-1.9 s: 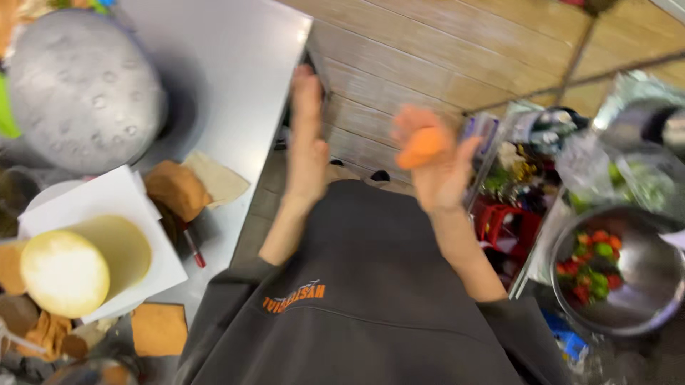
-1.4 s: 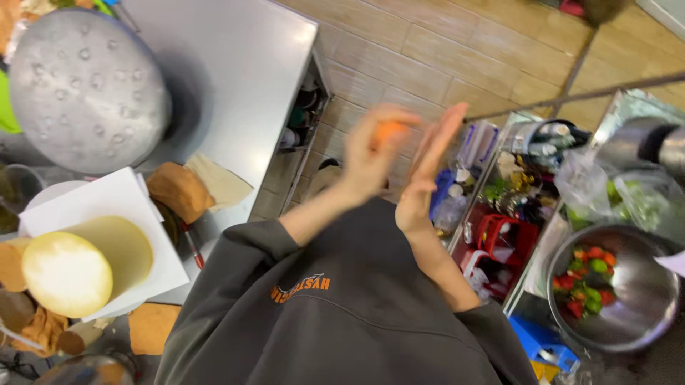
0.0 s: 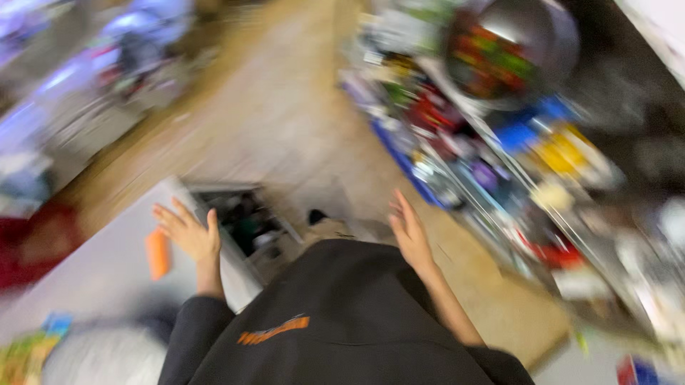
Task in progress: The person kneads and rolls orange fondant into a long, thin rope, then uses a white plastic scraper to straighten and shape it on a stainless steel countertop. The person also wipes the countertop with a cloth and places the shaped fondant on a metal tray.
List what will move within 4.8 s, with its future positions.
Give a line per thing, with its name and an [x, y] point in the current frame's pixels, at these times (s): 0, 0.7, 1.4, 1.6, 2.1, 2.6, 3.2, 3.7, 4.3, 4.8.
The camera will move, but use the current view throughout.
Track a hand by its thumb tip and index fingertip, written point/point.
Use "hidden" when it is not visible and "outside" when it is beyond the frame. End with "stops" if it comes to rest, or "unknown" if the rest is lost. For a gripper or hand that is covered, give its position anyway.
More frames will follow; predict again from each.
white square plastic scraper: hidden hidden hidden hidden [481, 146] [221, 198] [165, 184] [158, 189] [184, 196] [182, 194]
left hand: [219, 210]/[178, 198] [442, 179]/[452, 145] [516, 166]/[541, 134] [503, 166]/[523, 134] [407, 145]/[396, 120] [207, 213]/[183, 227] [193, 220]/[176, 230] [187, 226]/[171, 230] [174, 217]/[156, 217] [168, 218]/[151, 221]
right hand: [393, 217]/[400, 191] outside outside outside [516, 170]/[531, 162] [255, 186]/[232, 166] [168, 206]/[144, 194] [168, 209]/[139, 196] [189, 217]/[160, 202] [186, 215]/[156, 201]

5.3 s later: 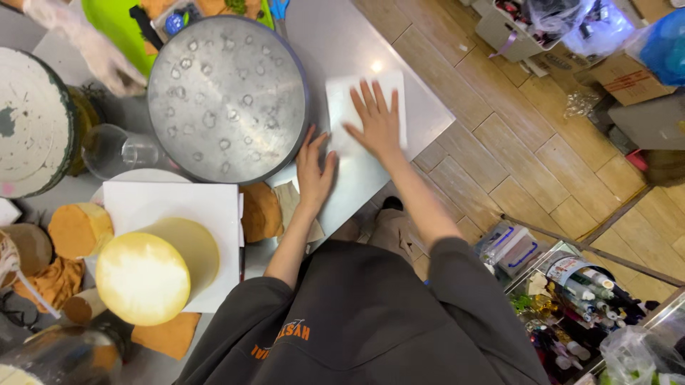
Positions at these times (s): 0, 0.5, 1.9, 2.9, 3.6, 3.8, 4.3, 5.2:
orange fondant rope: hidden hidden [414, 113] [408, 108] [361, 127] [365, 127] [364, 124] [410, 120]
white square plastic scraper: [366, 112] [361, 96] [377, 122] [369, 133] [381, 218] [347, 195] [328, 176] [328, 176]
left hand: [333, 153]/[324, 135] [334, 158]/[328, 140] [331, 154]/[321, 137] [347, 163]/[341, 155] [339, 179]/[331, 165] [343, 147]/[331, 117] [365, 128]/[365, 117] [408, 125]/[406, 117]
right hand: [343, 127]/[354, 90] [332, 114]/[344, 76] [349, 144]/[361, 103] [356, 134]/[360, 102] [405, 215]/[401, 207] [372, 199]/[375, 198] [369, 131]/[370, 114] [449, 104]/[440, 114]

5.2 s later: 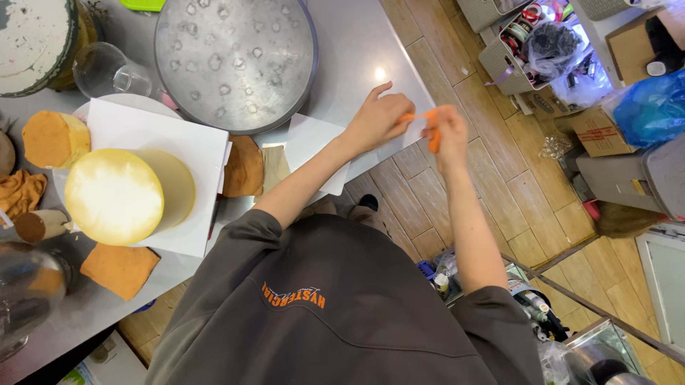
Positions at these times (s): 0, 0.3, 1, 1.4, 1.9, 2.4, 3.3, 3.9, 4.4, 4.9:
orange fondant rope: [410, 117] [374, 114] [370, 97] [355, 95] [365, 103] [373, 109] [369, 114] [369, 114] hidden hidden
short orange fondant piece: [433, 135] [464, 137] [373, 42] [359, 47] [359, 47] [359, 47] [328, 88] [326, 73] stops
white square plastic scraper: [318, 154] [318, 154] [318, 154] [318, 154] [318, 154] [318, 154] [334, 155] [357, 184] [370, 122] [369, 114]
left hand: [409, 119]/[409, 111] [391, 90]/[390, 83] [362, 113]/[356, 85] [328, 163]/[294, 120] [358, 125]/[336, 86] [364, 114]/[358, 97] [330, 130]/[320, 102] [327, 108]/[316, 95] [346, 133]/[340, 124] [324, 111]/[323, 93]
right hand: [449, 109]/[438, 118] [461, 114]/[461, 115] [377, 49]/[384, 22] [375, 80]/[386, 43] [381, 117]/[402, 84] [391, 114]/[399, 100] [340, 187]/[337, 200] [390, 200]/[384, 199] [396, 136]/[406, 118] [340, 123]/[351, 91]

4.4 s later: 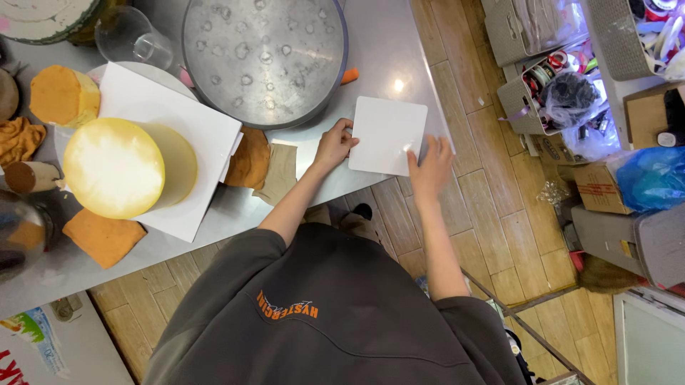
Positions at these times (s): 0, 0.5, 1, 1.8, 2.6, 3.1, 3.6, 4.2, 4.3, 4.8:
short orange fondant piece: [349, 76] [349, 76] [370, 111] [294, 43] [298, 40] stops
white square plastic scraper: [387, 136] [388, 125] [386, 131] [380, 93] [385, 81] [380, 87] [376, 91] [375, 127] [378, 121] [379, 116]
left hand: [358, 139]/[354, 128] [340, 113]/[343, 94] [355, 111]/[366, 84] [316, 93]/[300, 58] [334, 155]/[329, 124] [361, 150]/[350, 117] [344, 122]/[338, 123] [342, 141]/[339, 162] [343, 137]/[340, 158] [344, 136]/[339, 157]
right hand: [407, 152]/[421, 136] [354, 128]/[371, 97] [359, 130]/[373, 98] [351, 104]/[366, 73] [347, 91]/[362, 58] [366, 109]/[374, 84] [398, 130]/[401, 134] [395, 155]/[390, 167] stops

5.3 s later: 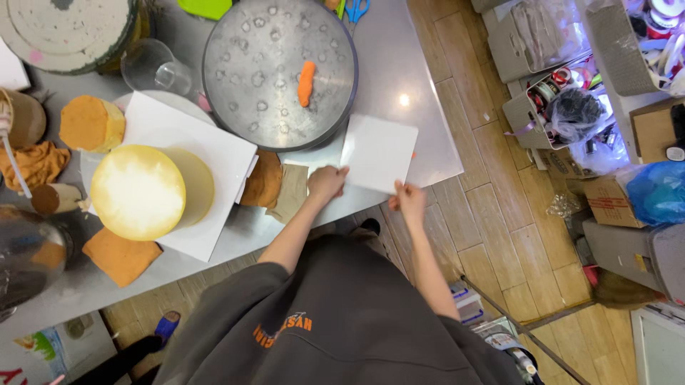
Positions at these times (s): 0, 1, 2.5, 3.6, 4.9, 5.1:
orange fondant rope: [413, 156] [409, 153] [401, 131] [352, 189] [229, 134] [259, 147]
white square plastic scraper: [379, 154] [372, 166] [472, 230] [386, 80] stops
left hand: [347, 165]/[339, 189] [348, 183]/[347, 204] [376, 134]/[381, 125] [350, 200]/[344, 192] [205, 144]/[204, 126] [233, 163]/[237, 141]
right hand: [397, 179]/[394, 193] [403, 182]/[401, 194] [468, 266]/[459, 268] [372, 184]/[359, 172] [223, 159]/[232, 139] [271, 173]/[283, 146]

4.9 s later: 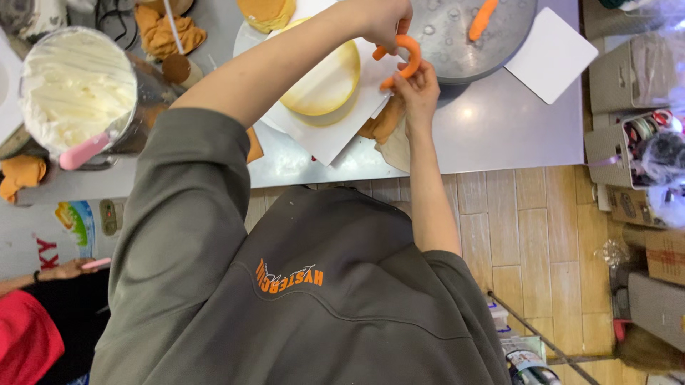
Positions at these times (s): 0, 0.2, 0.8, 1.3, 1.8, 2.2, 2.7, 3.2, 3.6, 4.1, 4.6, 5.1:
orange fondant rope: [413, 53] [454, 70] [494, 125] [497, 128] [509, 122] [512, 118] [474, 98] [476, 90] [470, 102] [465, 103] [466, 105] [459, 103]
white square plastic scraper: [550, 56] [550, 56] [550, 56] [550, 56] [559, 61] [559, 55] [526, 96] [525, 89] [511, 115] [507, 115] [508, 119] [499, 117]
left hand: [392, 54]/[396, 37] [436, 73]/[442, 56] [466, 119]/[472, 108] [505, 157]/[524, 124] [516, 147]/[531, 115] [511, 150]/[525, 117] [474, 115]/[468, 108] [476, 111]/[464, 107] [465, 133]/[454, 127] [463, 132]/[453, 129] [464, 134]/[453, 133] [456, 134]/[445, 132]
right hand: [399, 76]/[412, 60] [454, 99]/[471, 78] [512, 140]/[520, 129] [556, 93]/[585, 90] [557, 83]/[583, 77] [556, 80]/[572, 80] [525, 130]/[536, 128] [525, 130]/[539, 122] [515, 151]/[527, 148] [509, 153]/[522, 157] [510, 154]/[522, 158] [505, 153]/[517, 157]

